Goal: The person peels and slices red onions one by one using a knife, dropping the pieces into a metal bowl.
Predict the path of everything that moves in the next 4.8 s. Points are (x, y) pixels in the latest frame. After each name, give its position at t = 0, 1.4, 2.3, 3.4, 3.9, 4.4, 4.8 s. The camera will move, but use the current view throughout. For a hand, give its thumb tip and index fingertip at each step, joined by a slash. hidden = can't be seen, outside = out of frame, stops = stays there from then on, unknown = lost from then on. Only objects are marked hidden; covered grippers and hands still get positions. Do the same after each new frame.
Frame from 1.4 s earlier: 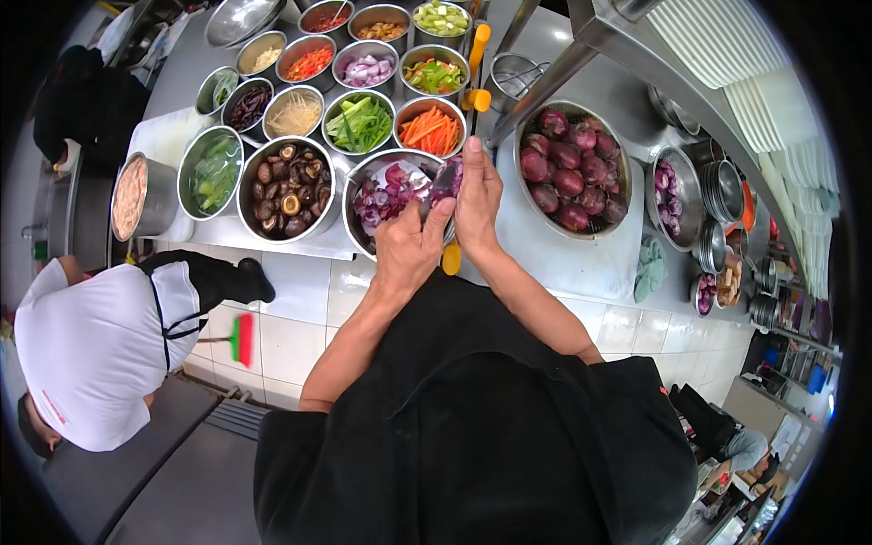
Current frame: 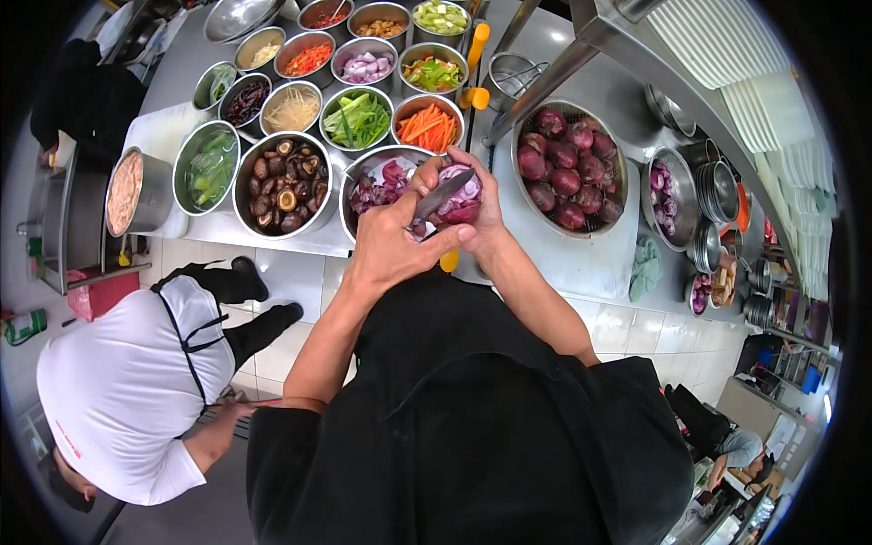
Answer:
small paring knife: (439, 196) (427, 191) (421, 195) (439, 194) (428, 181) (462, 222) (392, 190)
red onion: (459, 193) (439, 201) (471, 166) (459, 195) (444, 200) (455, 171) (471, 177)
left hand: (464, 232)/(427, 215) (435, 209)/(418, 223) (429, 216)/(402, 229) (471, 225)/(433, 207) (441, 198)/(427, 215) (475, 237)/(444, 250) (411, 218)/(379, 220)
right hand: (457, 146)/(438, 183) (447, 162)/(430, 175) (497, 129)/(461, 155) (460, 155)/(438, 178) (448, 153)/(424, 175) (470, 134)/(452, 163) (484, 136)/(457, 168)

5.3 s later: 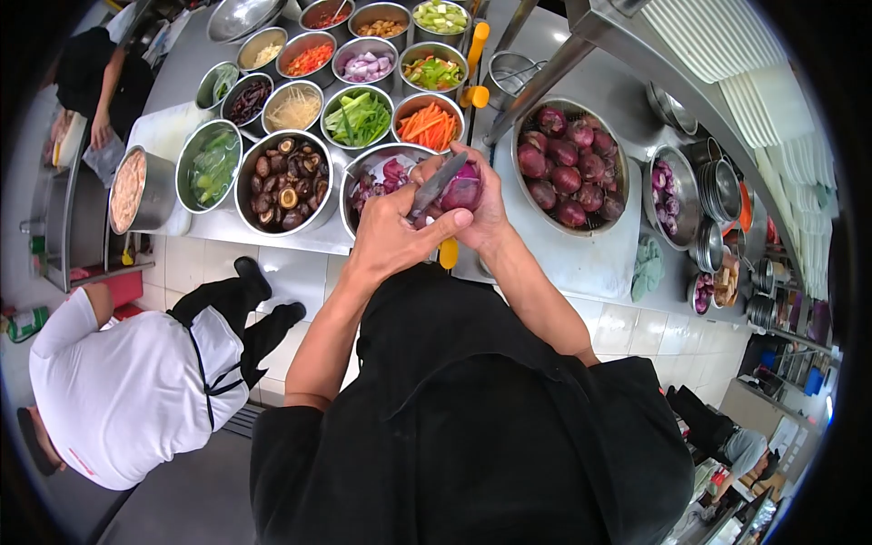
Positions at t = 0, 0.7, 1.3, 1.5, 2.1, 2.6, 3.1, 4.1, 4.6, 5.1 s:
small paring knife: (435, 185) (428, 178) (405, 185) (389, 184) (435, 190) (440, 188) (443, 191) (408, 183) (438, 196) (443, 204)
red onion: (461, 188) (446, 186) (466, 163) (465, 171) (457, 186) (453, 189) (460, 167) (659, 209) (672, 201) (682, 196)
left hand: (458, 218)/(432, 208) (441, 189)/(425, 214) (414, 202)/(394, 223) (406, 203)/(381, 214) (463, 217)/(438, 212) (453, 203)/(426, 228) (458, 203)/(438, 225) (432, 200)/(407, 211) (464, 211)/(441, 219) (473, 225)/(436, 232)
right hand: (463, 140)/(435, 176) (452, 144)/(434, 160) (485, 129)/(454, 151) (474, 133)/(449, 159) (450, 147)/(439, 178) (443, 154)/(431, 186) (484, 122)/(451, 136) (665, 208)/(660, 206) (674, 209)/(668, 206) (648, 184)/(653, 174)

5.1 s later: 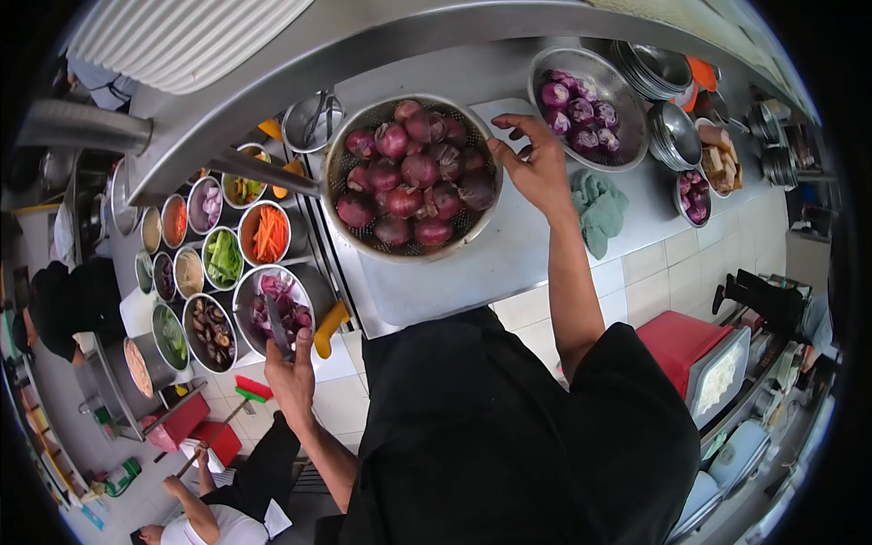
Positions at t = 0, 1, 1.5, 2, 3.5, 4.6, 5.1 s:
small paring knife: (277, 324) (222, 317) (225, 327) (226, 324) (249, 313) (254, 318) (255, 323)
large dark red onion: (477, 191) (359, 259) (270, 311) (247, 335) (247, 316) (258, 314) (261, 318)
left hand: (304, 330)/(292, 341) (235, 325)/(238, 324) (237, 348)/(241, 334) (251, 369)/(236, 331) (263, 339)/(264, 326) (261, 344)/(275, 341) (259, 346)/(281, 343)
right hand: (494, 143)/(497, 123) (350, 235)/(340, 242) (253, 292)/(245, 304) (229, 323)/(220, 320) (224, 309)/(229, 315) (237, 307)/(242, 310) (235, 304)/(229, 314)

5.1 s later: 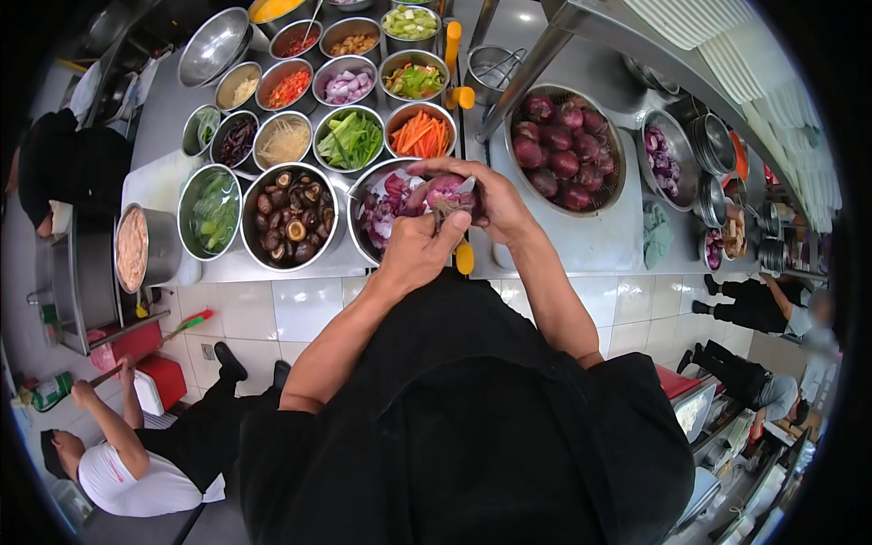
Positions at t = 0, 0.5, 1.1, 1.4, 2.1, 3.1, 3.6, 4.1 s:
small paring knife: (451, 196) (442, 188) (419, 186) (450, 206) (402, 192) (426, 191) (428, 199) (408, 187)
large dark red onion: (448, 196) (439, 196) (446, 195) (465, 168) (465, 190) (451, 203) (444, 198) (440, 188)
left hand: (468, 217)/(453, 234) (450, 205)/(429, 237) (437, 194)/(423, 214) (459, 221)/(435, 228) (437, 217)/(397, 218) (456, 226)/(428, 213) (454, 221)/(416, 222) (427, 197)/(413, 212)
right hand: (456, 162)/(419, 173) (452, 165)/(422, 181) (444, 157)/(436, 172) (480, 139)/(459, 155) (481, 153)/(445, 171) (461, 177)/(440, 184) (457, 165)/(431, 175) (446, 185)/(425, 172)

